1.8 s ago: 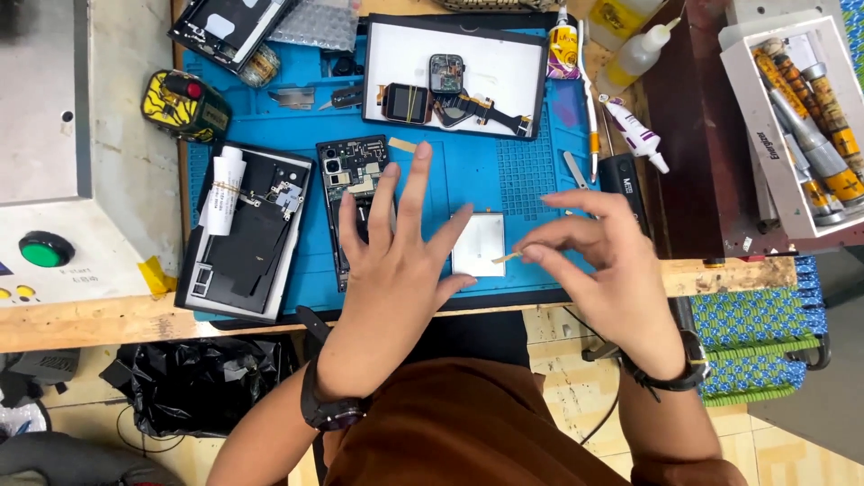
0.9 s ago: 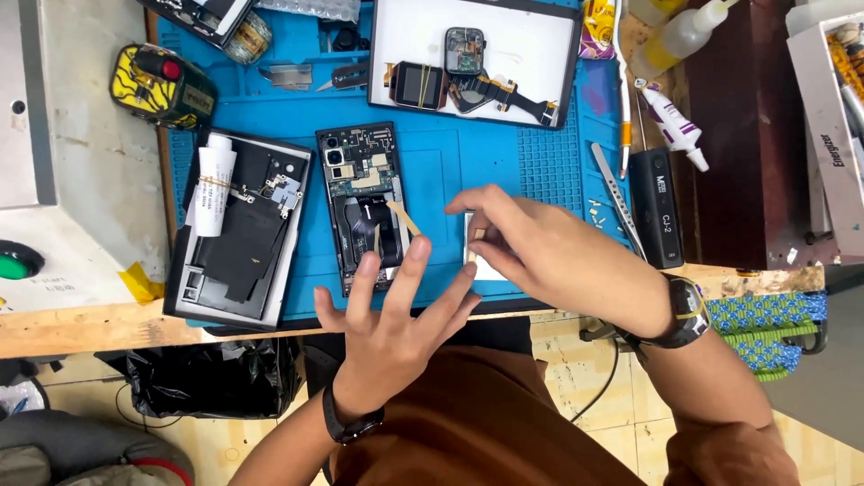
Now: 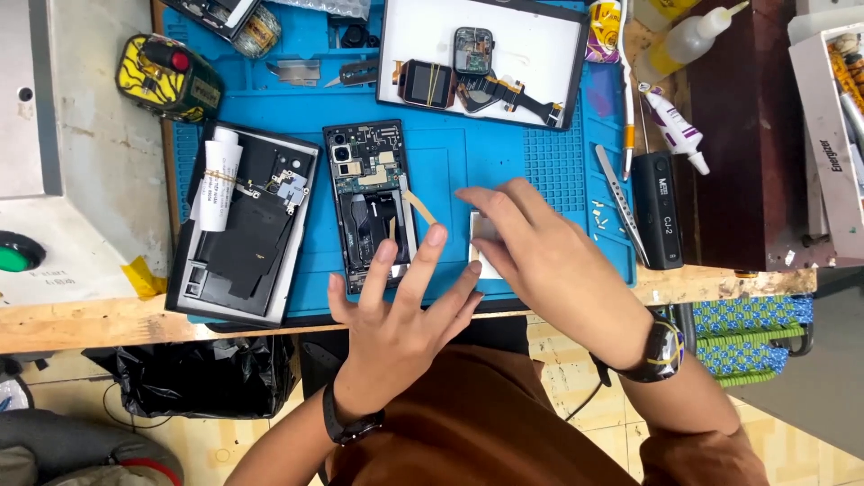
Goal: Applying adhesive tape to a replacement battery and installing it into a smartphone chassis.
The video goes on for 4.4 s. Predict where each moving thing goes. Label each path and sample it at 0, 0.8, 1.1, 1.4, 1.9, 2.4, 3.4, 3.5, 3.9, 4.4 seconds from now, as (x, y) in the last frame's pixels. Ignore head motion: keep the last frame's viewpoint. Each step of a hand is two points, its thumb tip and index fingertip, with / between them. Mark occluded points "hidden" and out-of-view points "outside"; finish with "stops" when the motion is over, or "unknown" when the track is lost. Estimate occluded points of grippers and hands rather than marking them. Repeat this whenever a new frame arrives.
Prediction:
tan adhesive tape strip: (420, 208) (420, 208) (415, 207) (402, 211) (501, 297) (517, 261) (498, 250) (498, 242) stops
tan adhesive tape strip: (393, 229) (392, 230) (389, 229) (374, 235) hidden hidden (417, 227) (418, 229) hidden hidden
left hand: (486, 289)/(475, 262) (485, 289)/(473, 260) (487, 289)/(473, 266) (484, 307)/(465, 296) (499, 468)/(465, 386) (498, 336)/(496, 329) (514, 320)/(494, 276) (515, 321)/(495, 275) (512, 320)/(501, 271) (515, 327)/(506, 277)
right hand: (480, 242)/(460, 198) (524, 278)/(478, 248) (518, 267)/(476, 238) (524, 305)/(482, 277) (550, 322)/(539, 302) (526, 274)/(530, 241) (530, 256)/(510, 230) (541, 262)/(504, 243) (553, 274)/(500, 248) (556, 285)/(515, 260)

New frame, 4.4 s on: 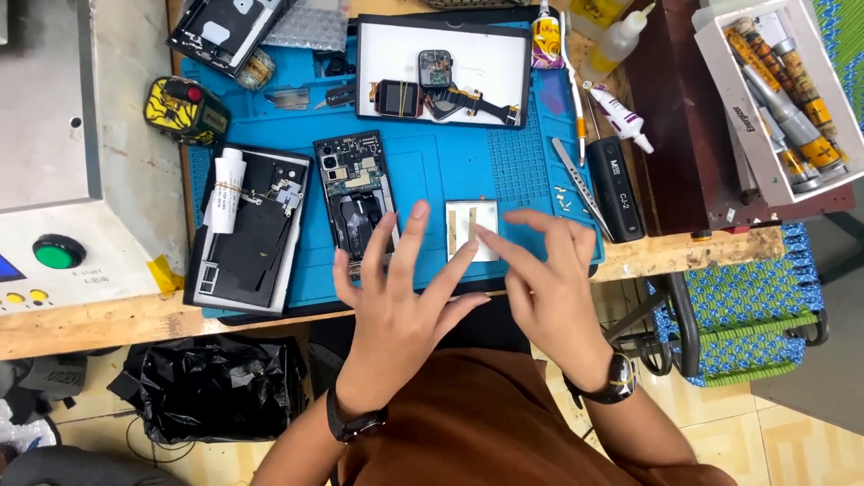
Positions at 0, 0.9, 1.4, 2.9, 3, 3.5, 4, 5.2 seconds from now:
tan adhesive tape strip: hidden (526, 248) (487, 232) (480, 229) stops
metal tweezers: (581, 186) (581, 186) (581, 186) (581, 186) (581, 186) (581, 186) (581, 186) (620, 298)
left hand: (489, 291)/(473, 241) (493, 327)/(491, 305) (479, 275)/(479, 256) (499, 309)/(508, 278) (515, 358)/(518, 358) (566, 401)/(576, 405) (559, 473)/(589, 421) (448, 353)/(421, 348)
right hand: (521, 249)/(481, 228) (540, 235)/(544, 234) (491, 224)/(503, 177) (586, 330)/(569, 311) (563, 380)/(560, 362) (572, 453)/(581, 467) outside/(676, 452) (590, 309)/(604, 291)

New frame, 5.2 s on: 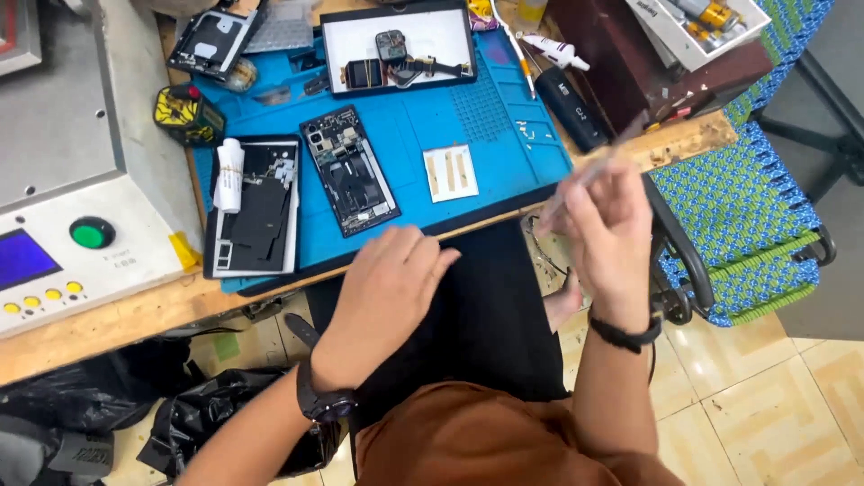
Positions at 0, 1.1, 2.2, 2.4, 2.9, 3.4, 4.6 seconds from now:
tan adhesive tape strip: (462, 170) (462, 170) (462, 170) (462, 170) (462, 170) (462, 170) (492, 121)
metal tweezers: (594, 169) (521, 197) (514, 207) (512, 209) (511, 213) (509, 216) (534, 161)
left hand: (458, 263)/(433, 270) (465, 170)/(463, 167) (467, 183)/(450, 156) (467, 180)/(451, 153) (468, 185)/(451, 154) (468, 182)/(453, 154) (470, 156)/(446, 150)
right hand: (571, 185)/(579, 168) (502, 193)/(500, 191) (497, 205)/(493, 199) (497, 208)/(493, 201) (497, 217)/(495, 203) (497, 219)/(494, 204) (522, 160)/(518, 158)

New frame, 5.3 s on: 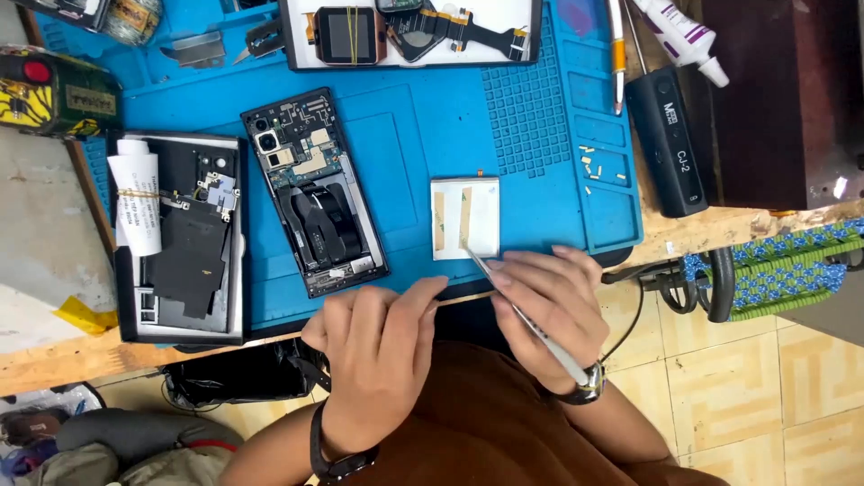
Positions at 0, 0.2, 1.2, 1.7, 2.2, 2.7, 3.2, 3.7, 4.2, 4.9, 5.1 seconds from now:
tan adhesive tape strip: (464, 217) (464, 217) (464, 217) (464, 217) (470, 218) (491, 221) hidden hidden hidden hidden hidden
metal tweezers: (528, 319) (517, 320) (505, 318) (504, 319) (497, 322) (554, 343) (541, 336) (492, 326) (488, 326) (484, 324) (483, 320)
left hand: (432, 300)/(438, 279) (444, 274)/(435, 243) (444, 267)/(438, 249) (446, 270)/(438, 249) (445, 270)/(436, 250) (440, 272)/(427, 254) (416, 343)/(408, 348) (436, 308)/(406, 351) (437, 296)/(428, 275) (436, 296)/(428, 268) (438, 297)/(429, 267)
right hand: (500, 295)/(495, 283) (490, 292)/(485, 284) (488, 296)/(483, 285) (486, 305)/(482, 282) (475, 304)/(474, 281) (537, 340)/(529, 304) (511, 327)/(504, 305) (465, 300)/(460, 287) stops

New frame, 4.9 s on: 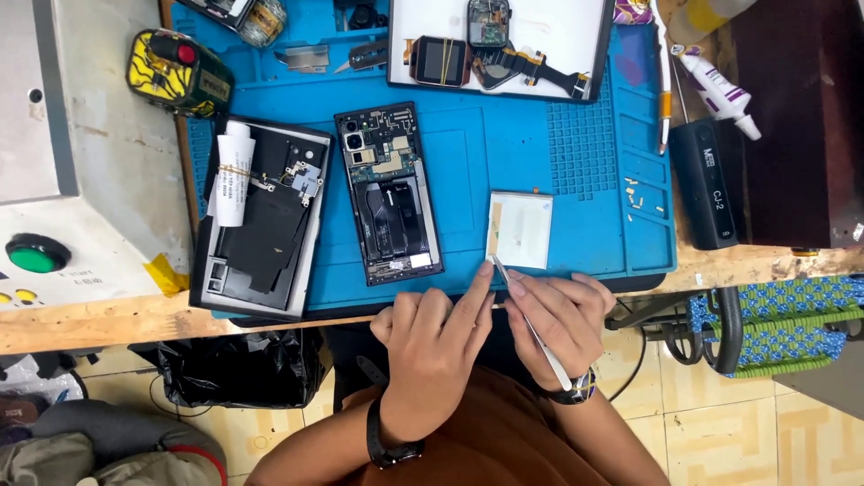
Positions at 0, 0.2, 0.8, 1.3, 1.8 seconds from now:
tan adhesive tape strip: (494, 229) (494, 229) (494, 229) (494, 229) (548, 218)
metal tweezers: (533, 324) (532, 320) (532, 322) (526, 323) (590, 351)
left hand: (487, 295)/(487, 266) (488, 297)/(488, 266) (492, 295)/(491, 266) (491, 294)/(490, 266) (479, 308)/(479, 282)
right hand: (513, 299)/(513, 288) (512, 298)/(513, 287) (513, 301)/(515, 288) (508, 299)/(512, 285) (569, 323)/(574, 291)

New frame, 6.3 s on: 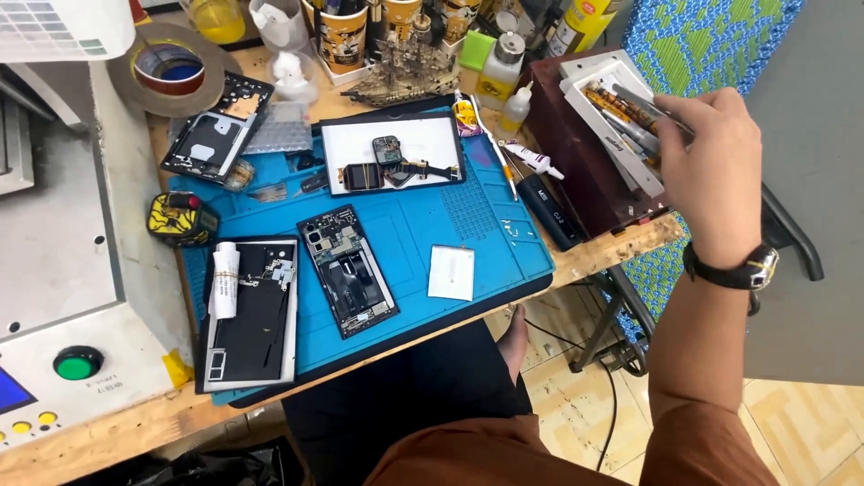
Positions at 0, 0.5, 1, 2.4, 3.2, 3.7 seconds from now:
white replacement battery: (451, 273) (451, 273) (451, 273) (451, 273) (452, 321) (455, 379)
metal tweezers: (655, 111) (632, 114) hidden hidden hidden hidden
right hand: (666, 120)/(657, 97) (638, 124)/(637, 101) (580, 282)/(551, 281) (442, 280)/(479, 217) (504, 398)/(607, 395) (527, 361)/(467, 367)

